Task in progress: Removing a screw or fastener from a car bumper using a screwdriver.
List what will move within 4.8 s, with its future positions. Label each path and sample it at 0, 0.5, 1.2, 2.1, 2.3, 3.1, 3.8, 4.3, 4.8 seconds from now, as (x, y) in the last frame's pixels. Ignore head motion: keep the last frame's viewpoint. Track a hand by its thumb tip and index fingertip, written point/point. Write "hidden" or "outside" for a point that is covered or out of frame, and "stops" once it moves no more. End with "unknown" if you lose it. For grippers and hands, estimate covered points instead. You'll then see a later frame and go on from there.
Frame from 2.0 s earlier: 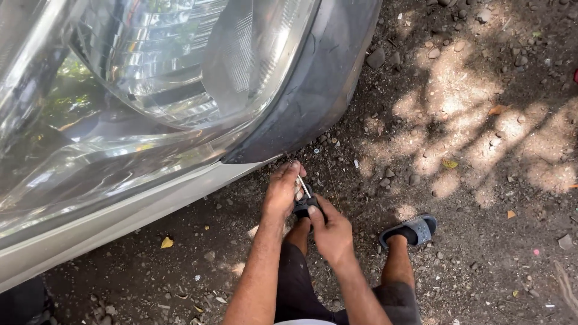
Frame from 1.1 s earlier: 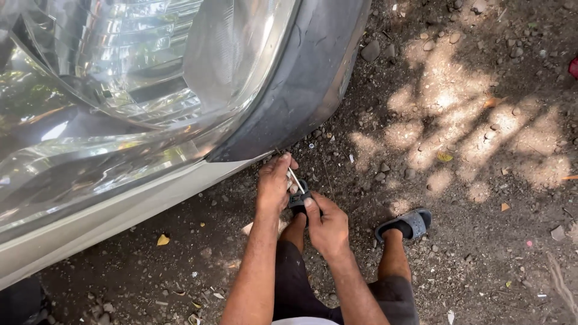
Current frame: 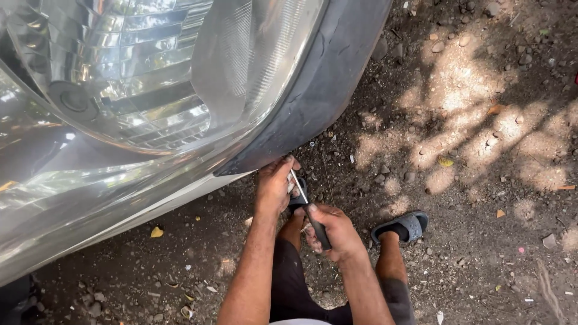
black and orange screwdriver: (310, 209) (306, 205) (311, 205) (311, 200) (306, 196) (304, 199) (309, 195) (308, 197) (306, 203)
right hand: (313, 207)/(300, 215) (306, 211)/(302, 209) (322, 197)/(299, 209) (315, 207)/(311, 201) (308, 207)/(315, 192) (306, 210)/(310, 192) (310, 207)/(315, 188) (308, 209)/(312, 193) (313, 205)/(300, 199)

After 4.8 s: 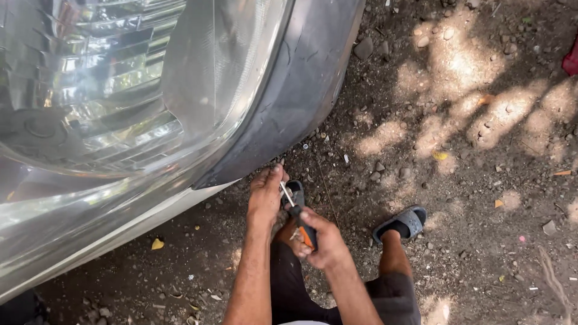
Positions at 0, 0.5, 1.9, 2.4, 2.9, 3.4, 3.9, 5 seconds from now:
left hand: (276, 167)/(283, 178) (271, 170)/(277, 178) (285, 180)/(294, 189) (281, 179)/(289, 193) (280, 176)/(288, 186) (284, 176)/(290, 192) stops
right hand: (303, 214)/(290, 208) (295, 217)/(298, 200) (315, 213)/(304, 206) (308, 218)/(296, 216) (300, 225)/(304, 205) (298, 225)/(290, 223) (300, 225)/(299, 209) (306, 220)/(294, 217)

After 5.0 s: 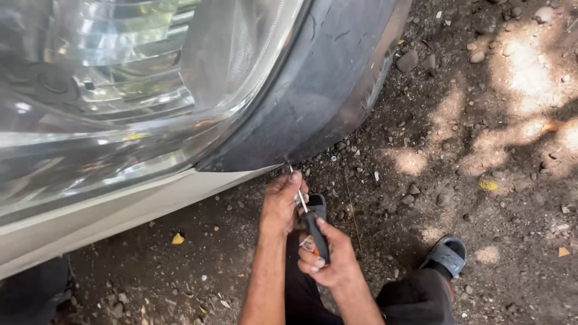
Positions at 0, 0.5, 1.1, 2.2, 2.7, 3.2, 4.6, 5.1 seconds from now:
left hand: (297, 174)/(302, 187) (291, 176)/(299, 188) (291, 171)/(297, 178) (299, 171)/(307, 191) (302, 186)/(311, 194) (300, 183)/(308, 193) (296, 173)/(304, 182) (298, 172)/(305, 181)
right hand: (319, 220)/(306, 216) (310, 228)/(315, 214) (310, 224)/(315, 207) (319, 218)/(323, 204) (327, 219)/(318, 211) (321, 215)/(309, 205) (307, 224)/(309, 205) (317, 230)/(321, 207)

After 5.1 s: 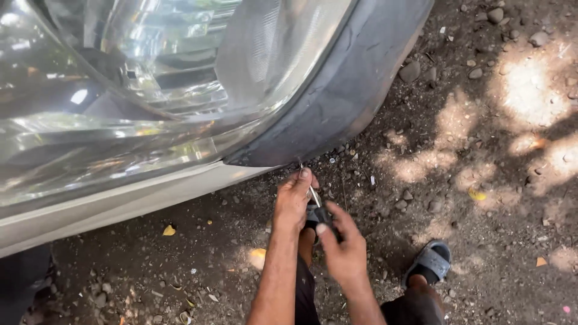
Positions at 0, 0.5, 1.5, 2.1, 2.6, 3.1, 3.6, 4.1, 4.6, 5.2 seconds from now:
black and orange screwdriver: (321, 211) (319, 223) (319, 209) (325, 218) (322, 206) (324, 207) (328, 220) (322, 207) (325, 203) (325, 212)
right hand: (323, 226)/(328, 204) (335, 218)/(322, 210) (328, 222)/(327, 204) (336, 218)/(320, 205) (324, 217)/(322, 200) (323, 214)/(324, 198) (332, 203)/(315, 195) (326, 216)/(322, 205) (326, 211)/(326, 197) (329, 199)/(310, 195)

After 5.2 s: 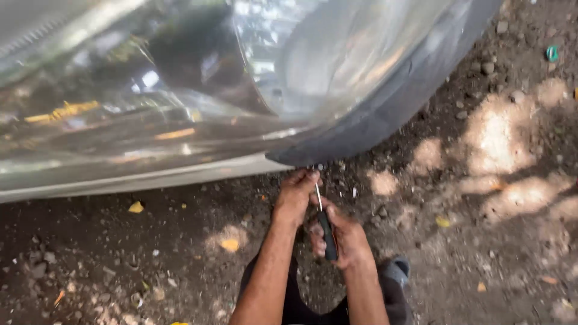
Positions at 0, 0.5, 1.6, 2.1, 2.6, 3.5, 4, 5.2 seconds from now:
black and orange screwdriver: (323, 217) (318, 215) (320, 205) (321, 203) (321, 202) (316, 213) (318, 210) (323, 218)
left hand: (316, 180)/(319, 184) (313, 174)/(316, 178) (361, 287)/(361, 287) unknown
right hand: (333, 206)/(313, 199) (321, 219)/(316, 205) (315, 201)/(310, 199) (317, 204)/(315, 199) (317, 208)/(316, 207) (325, 206)/(309, 216) (321, 216)/(326, 207) (335, 212)/(314, 213)

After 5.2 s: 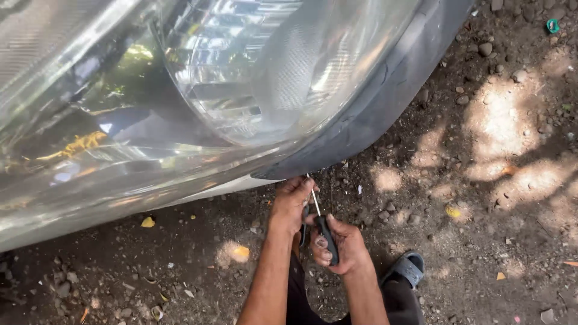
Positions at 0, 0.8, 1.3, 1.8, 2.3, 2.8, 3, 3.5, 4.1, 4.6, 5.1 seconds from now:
black and orange screwdriver: (321, 219) (317, 218) (315, 216) (314, 218) (317, 223) (316, 211) (314, 213) (317, 215) (311, 220) (314, 209) (315, 223)
left hand: (311, 178)/(312, 181) (311, 183)/(314, 190) (309, 183)/(313, 187) (309, 180)/(312, 186) (311, 182)/(314, 187) (307, 179)/(313, 186) (306, 189)/(313, 194) (310, 181)/(315, 189) (307, 180)/(311, 189) (306, 178)/(312, 184) (308, 184)/(313, 194)
right hand: (332, 212)/(310, 215) (327, 208)/(308, 221) (317, 216)/(321, 205) (322, 210)/(312, 215) (321, 211)/(308, 223) (318, 217)/(322, 205) (317, 213)/(316, 206) (327, 209)/(309, 222) (321, 213)/(307, 223) (318, 220)/(321, 213) (321, 212)/(312, 228)

